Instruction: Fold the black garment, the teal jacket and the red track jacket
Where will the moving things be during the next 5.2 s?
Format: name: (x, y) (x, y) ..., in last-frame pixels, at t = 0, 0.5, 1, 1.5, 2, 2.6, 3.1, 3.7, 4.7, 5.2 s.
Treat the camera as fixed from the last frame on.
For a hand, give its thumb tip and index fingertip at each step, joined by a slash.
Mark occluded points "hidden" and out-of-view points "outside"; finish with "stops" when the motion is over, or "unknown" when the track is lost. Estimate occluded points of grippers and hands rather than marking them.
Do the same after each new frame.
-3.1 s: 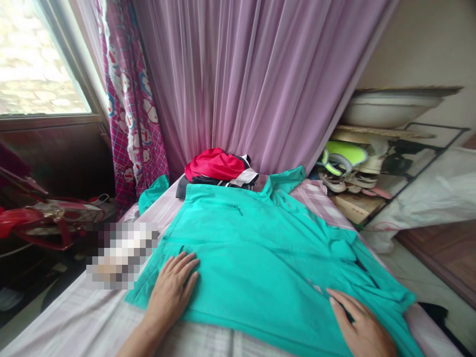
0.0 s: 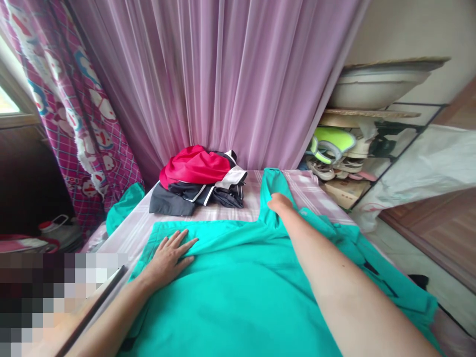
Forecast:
teal jacket: (245, 278) (257, 303) (246, 300) (257, 314) (254, 297) (249, 299) (242, 294) (245, 272) stops
left hand: (192, 257)/(196, 240) (194, 253)/(197, 239) (192, 253)/(195, 238) (180, 255)/(190, 245) (192, 254)/(203, 244) (201, 238)/(200, 232) (193, 232)/(191, 222) (194, 226)/(193, 211) (197, 236)/(192, 220) (197, 238)/(192, 224)
right hand: (265, 201)/(268, 198) (329, 268)/(326, 274) (275, 227)/(273, 222) (375, 350)/outside (325, 234)/(326, 221) (292, 225)/(288, 214) (315, 229)/(310, 218) (294, 215)/(291, 201) (281, 223)/(281, 211) (331, 248)/(323, 245)

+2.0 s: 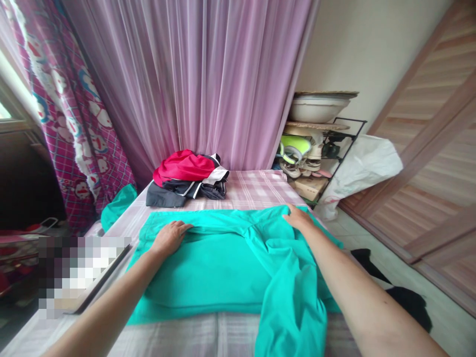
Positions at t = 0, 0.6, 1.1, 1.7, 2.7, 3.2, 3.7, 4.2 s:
teal jacket: (232, 256) (228, 256) (224, 259) (227, 243) (227, 243) (226, 244) (229, 244) (230, 245)
left hand: (185, 232)/(193, 227) (192, 221)/(191, 218) (185, 219)/(183, 213) (186, 214)/(185, 203) (189, 222)/(184, 211) (189, 222)/(184, 213) (254, 317)/(249, 294) outside/(270, 319)
right hand: (285, 213)/(287, 205) (261, 207)/(259, 200) (280, 212)/(277, 205) (264, 201)/(262, 192) (255, 208)/(256, 200) (288, 222)/(285, 222) (291, 246)/(289, 235) (298, 244)/(297, 236)

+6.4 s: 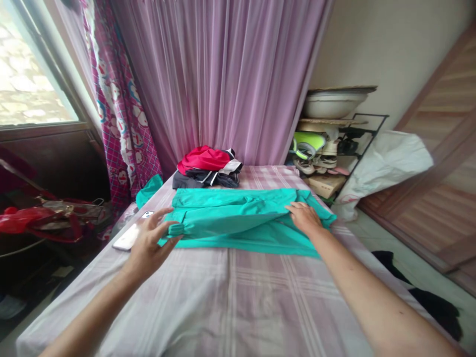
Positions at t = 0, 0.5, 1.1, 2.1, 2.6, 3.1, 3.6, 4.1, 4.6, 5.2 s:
left hand: (178, 232)/(181, 226) (182, 171)/(180, 174) (184, 198)/(181, 193) (209, 202)/(203, 194) (210, 202)/(204, 194) (209, 202)/(204, 193) (210, 202)/(204, 194) (207, 199)/(204, 192) (193, 226)/(194, 220) (173, 232)/(173, 225)
right hand: (292, 214)/(284, 209) (287, 194)/(283, 196) (283, 191)/(284, 192) (272, 193)/(277, 194) (269, 190)/(274, 187) (243, 197)/(246, 193) (246, 197)/(250, 189) (243, 225)/(244, 214) (249, 226)/(247, 221) (259, 235)/(255, 232)

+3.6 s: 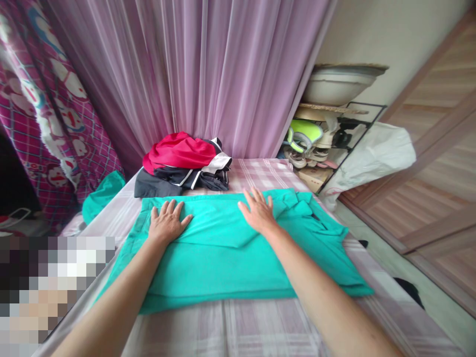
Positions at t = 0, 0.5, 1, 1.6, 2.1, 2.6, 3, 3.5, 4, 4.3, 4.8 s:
left hand: (190, 216)/(182, 203) (187, 212)/(181, 202) (165, 265)/(168, 250) (130, 284)/(132, 266) (130, 287)/(135, 269) (130, 286)/(135, 269) (129, 287)/(135, 270) (130, 285)/(135, 269) (130, 284)/(135, 269) (131, 284)/(135, 269) (126, 285)/(131, 269)
right hand: (240, 208)/(243, 196) (239, 253)/(238, 233) (248, 255)/(243, 243) (261, 266)/(254, 257) (262, 269)/(254, 258) (262, 269)/(255, 258) (263, 269)/(255, 257) (262, 268)/(255, 258) stops

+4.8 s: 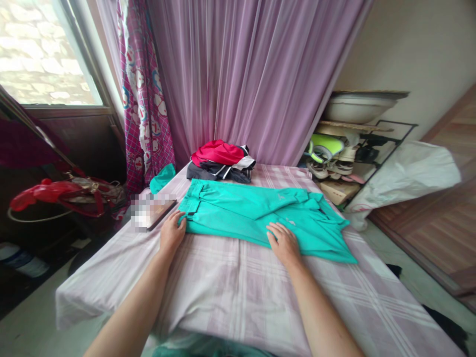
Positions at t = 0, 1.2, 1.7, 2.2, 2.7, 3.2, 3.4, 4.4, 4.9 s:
teal jacket: (258, 213) (258, 213) (258, 213) (258, 213) (258, 213) (253, 206) (244, 210) (238, 208) (263, 211)
left hand: (185, 219)/(186, 214) (185, 219)/(187, 214) (185, 219)/(187, 214) (185, 218)/(186, 213) (215, 194)/(215, 189) (234, 206)/(234, 200) (223, 200)/(223, 196) (200, 196)/(190, 194) (220, 195)/(214, 196)
right hand: (269, 233)/(265, 227) (270, 232)/(265, 227) (269, 233)/(264, 227) (269, 232)/(264, 227) (321, 231)/(331, 226) (321, 212)/(318, 208) (273, 201)/(269, 193) (282, 201)/(279, 193) (302, 194)/(309, 195)

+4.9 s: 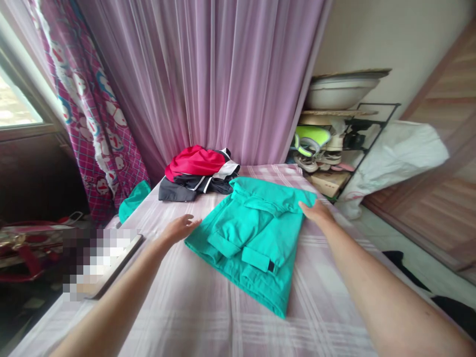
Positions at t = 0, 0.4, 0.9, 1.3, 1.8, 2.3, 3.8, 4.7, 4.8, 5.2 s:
teal jacket: (254, 236) (260, 242) (281, 254) (281, 257) (274, 219) (277, 237) (277, 237) (270, 218) stops
left hand: (200, 220)/(194, 220) (212, 244)/(209, 242) (246, 302)/(233, 298) (230, 204)/(223, 197) (241, 157)/(242, 161) (231, 216)/(225, 212) (231, 278)/(254, 279) unknown

